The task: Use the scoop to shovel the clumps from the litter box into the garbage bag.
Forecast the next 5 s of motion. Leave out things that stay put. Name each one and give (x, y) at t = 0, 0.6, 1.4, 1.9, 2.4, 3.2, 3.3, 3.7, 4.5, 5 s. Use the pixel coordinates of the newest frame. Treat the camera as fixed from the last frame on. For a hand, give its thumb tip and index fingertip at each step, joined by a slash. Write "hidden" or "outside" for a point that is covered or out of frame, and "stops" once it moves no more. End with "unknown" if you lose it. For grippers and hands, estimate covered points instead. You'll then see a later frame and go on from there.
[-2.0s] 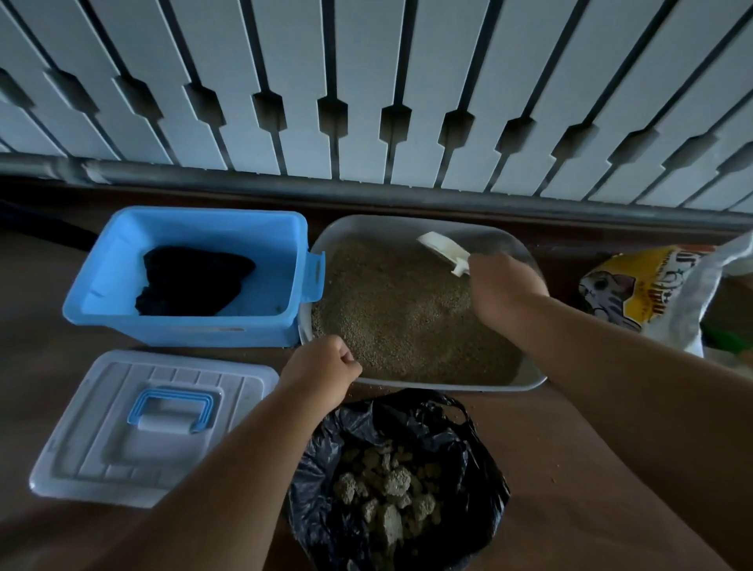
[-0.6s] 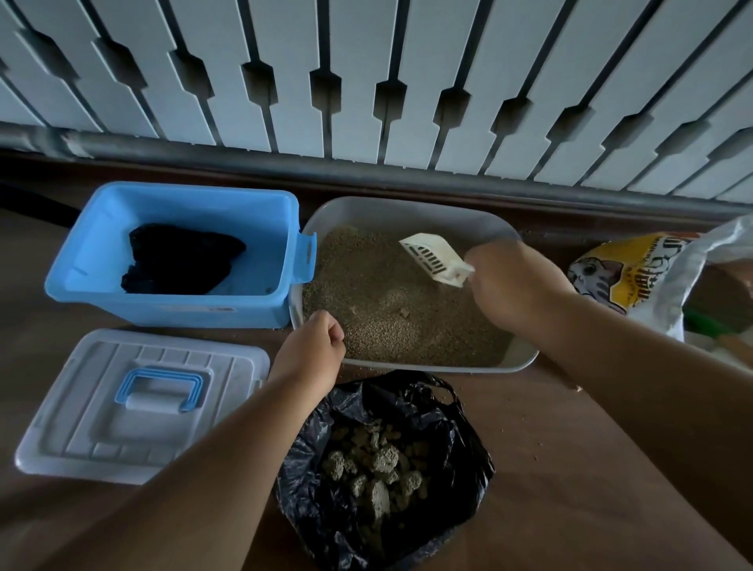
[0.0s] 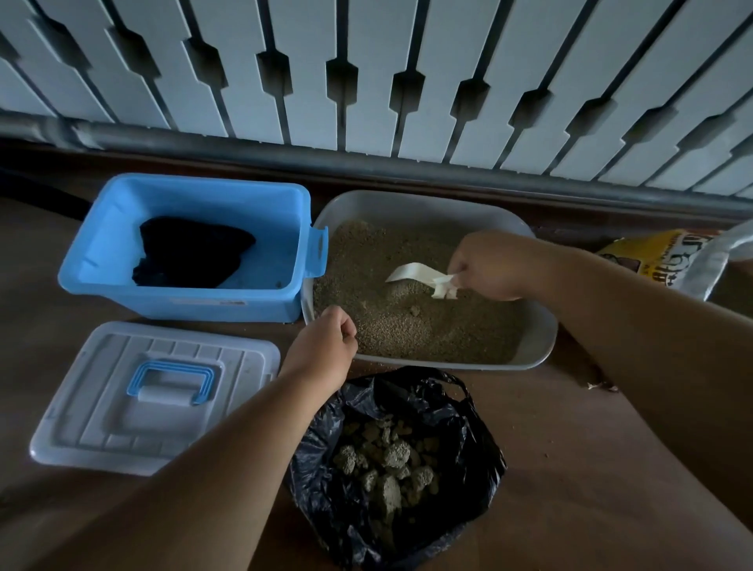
white slotted litter scoop: (428, 279) (406, 312) (437, 286) (483, 263) (509, 262) (434, 292) (423, 305) (430, 289) (427, 337) (446, 432)
left hand: (350, 332)/(352, 333) (347, 334)/(352, 331) (353, 329)/(344, 327) (359, 333)/(352, 332) (362, 331)/(358, 333) (362, 333)/(361, 339) (360, 331)/(360, 339) (360, 331)/(359, 336) (372, 411)/(338, 376) (356, 398)/(325, 375)
right hand: (454, 276)/(454, 284) (429, 324)/(419, 328) (476, 312)/(469, 324) (521, 291)/(518, 319) (542, 283)/(541, 298) (466, 314)/(461, 328) (460, 321)/(451, 333) (475, 314)/(469, 340) (487, 348)/(488, 364) (482, 406)/(504, 415)

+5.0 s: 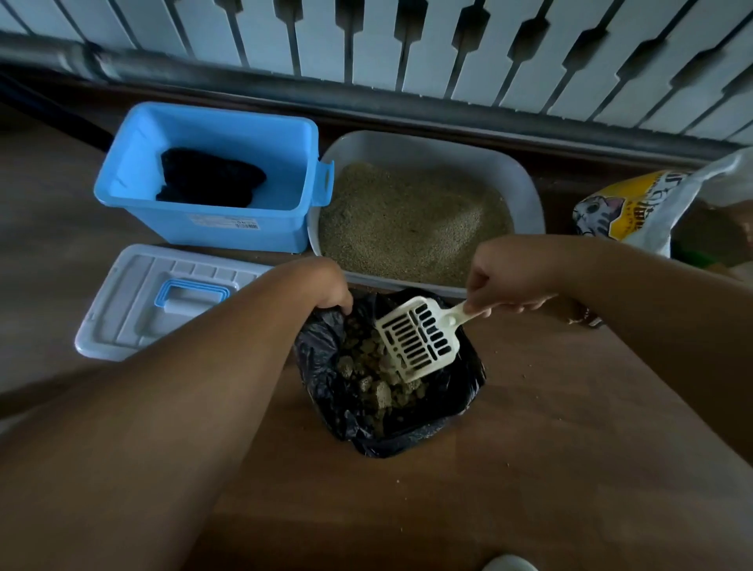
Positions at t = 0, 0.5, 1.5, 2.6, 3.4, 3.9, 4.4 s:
white slotted litter scoop: (431, 332) (419, 279) (430, 171) (468, 198) (432, 262) (422, 256) (425, 224)
left hand: (355, 309)/(328, 293) (354, 312)/(332, 304) (368, 274)/(359, 272) stops
right hand: (463, 310)/(482, 318) (462, 269)/(480, 282) (457, 196)/(454, 191) (499, 181)/(502, 203) (465, 265)/(464, 280) (426, 261)/(452, 285) (436, 247)/(462, 271)

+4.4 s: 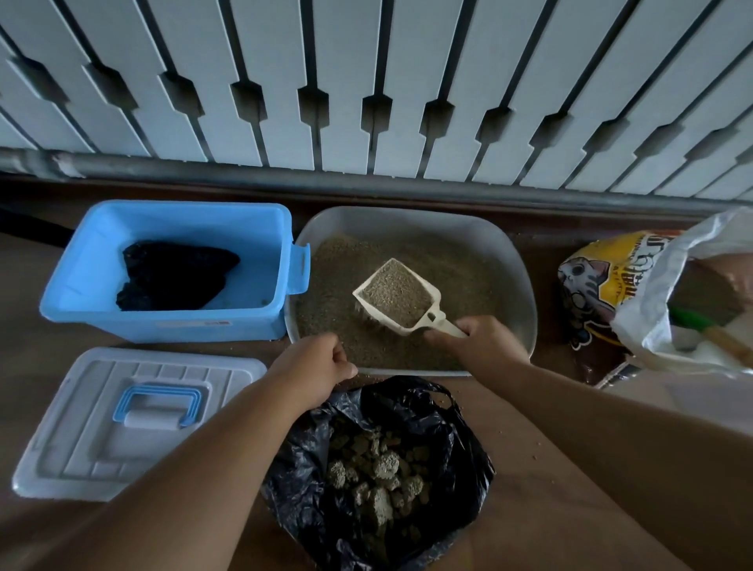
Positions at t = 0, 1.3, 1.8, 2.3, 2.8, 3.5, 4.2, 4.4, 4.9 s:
white slotted litter scoop: (411, 305) (469, 287) (416, 308) (397, 395) (412, 349) (434, 286) (490, 325) (466, 337) (403, 311)
left hand: (357, 363)/(342, 365) (354, 363)/(341, 367) (349, 365)/(344, 364) (337, 370)/(342, 365) (338, 367)/(343, 363) (396, 348)/(399, 346) (387, 336)/(391, 342) (384, 337)/(390, 341) (374, 346)/(386, 347)
right hand: (424, 330)/(455, 354) (492, 307)/(513, 316) (454, 328)/(488, 345) (462, 375)/(470, 376) (479, 352)/(478, 349) (487, 311)/(476, 287) (498, 316)/(520, 311) (477, 333)/(496, 342) (423, 330)/(435, 330)

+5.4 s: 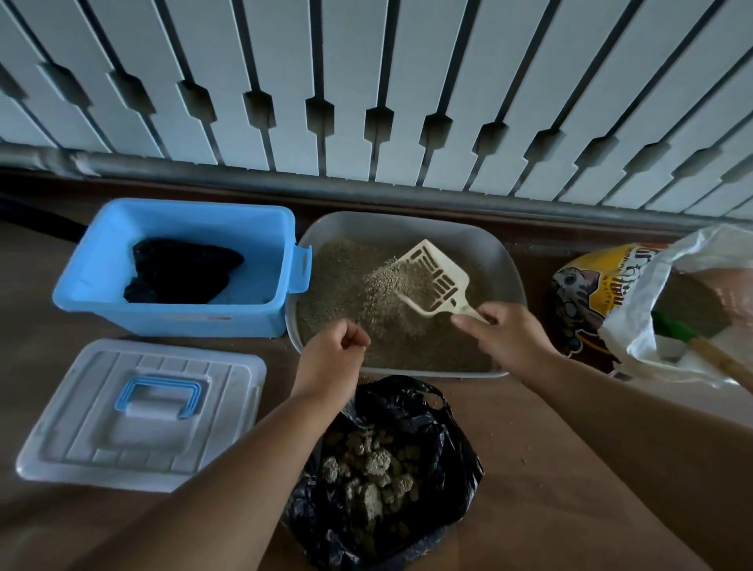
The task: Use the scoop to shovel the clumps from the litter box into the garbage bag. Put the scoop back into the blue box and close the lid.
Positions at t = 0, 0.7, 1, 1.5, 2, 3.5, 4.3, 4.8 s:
white slotted litter scoop: (439, 286) (445, 267) (420, 267) (364, 257) (408, 311) (261, 255) (229, 292) (237, 293)
left hand: (356, 346)/(369, 345) (324, 343)/(342, 345) (320, 337)/(338, 342) (330, 348)/(344, 359) (330, 347)/(343, 361) (250, 297)/(246, 302) (188, 344)/(185, 354) (140, 443)/(179, 387)
right hand: (455, 314)/(464, 322) (487, 303)/(482, 294) (460, 296)/(446, 273) (393, 280)/(380, 271) (455, 306)/(427, 303) (304, 303)/(289, 303) (244, 267)/(260, 299) (236, 397)/(246, 393)

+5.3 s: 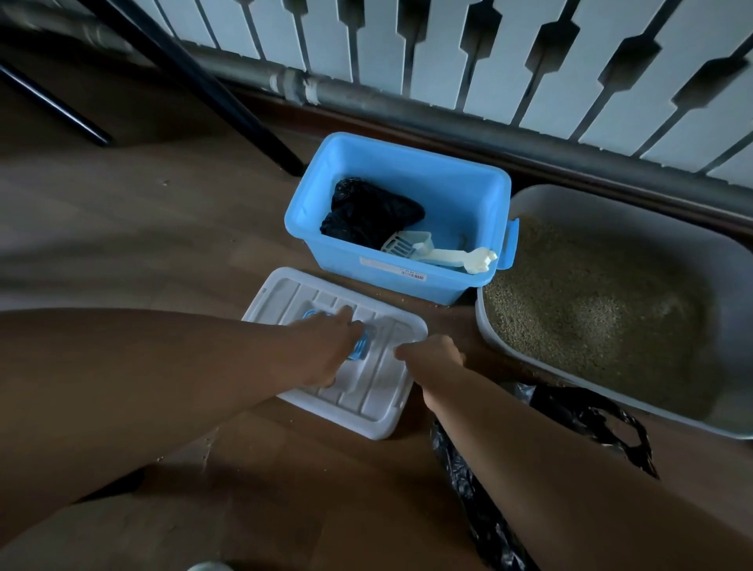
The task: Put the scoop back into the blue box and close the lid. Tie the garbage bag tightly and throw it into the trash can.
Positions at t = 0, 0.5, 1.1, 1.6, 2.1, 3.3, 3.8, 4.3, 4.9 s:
white lid with blue handle: (329, 350) (334, 382) (332, 402) (281, 467) (278, 475) (399, 222) (395, 208) (399, 202) (403, 200)
left hand: (324, 375)/(350, 330) (331, 362)/(353, 340) (347, 359)/(343, 332) (333, 409)/(337, 379) (331, 415)/(339, 390) (448, 207)/(441, 162) (410, 278)/(474, 200) (456, 292)/(492, 215) (587, 380)/(563, 355)
right hand: (398, 352)/(428, 350) (421, 374)/(446, 353) (424, 369)/(430, 362) unknown

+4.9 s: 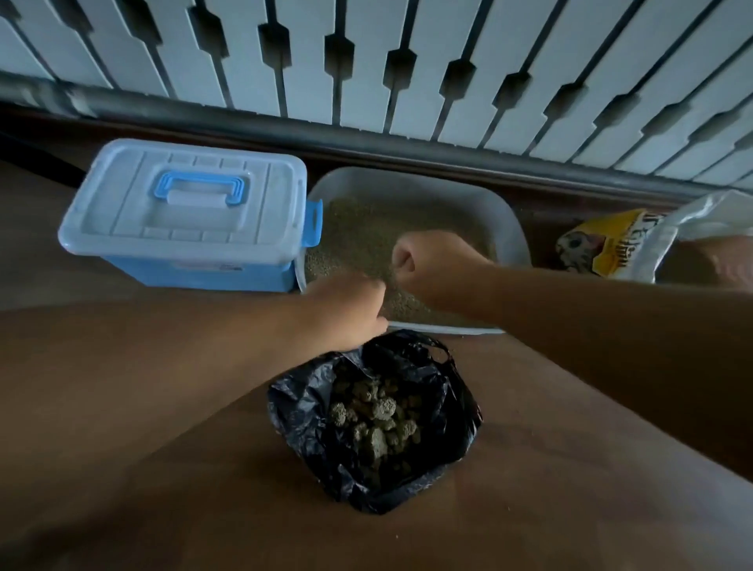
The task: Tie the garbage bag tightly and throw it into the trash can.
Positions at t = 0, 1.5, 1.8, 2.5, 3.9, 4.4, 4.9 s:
left hand: (385, 319)/(369, 306) (363, 423)/(368, 438) (381, 430)/(388, 432) unknown
right hand: (408, 273)/(396, 274) (381, 406)/(372, 404) (404, 421)/(394, 417) unknown

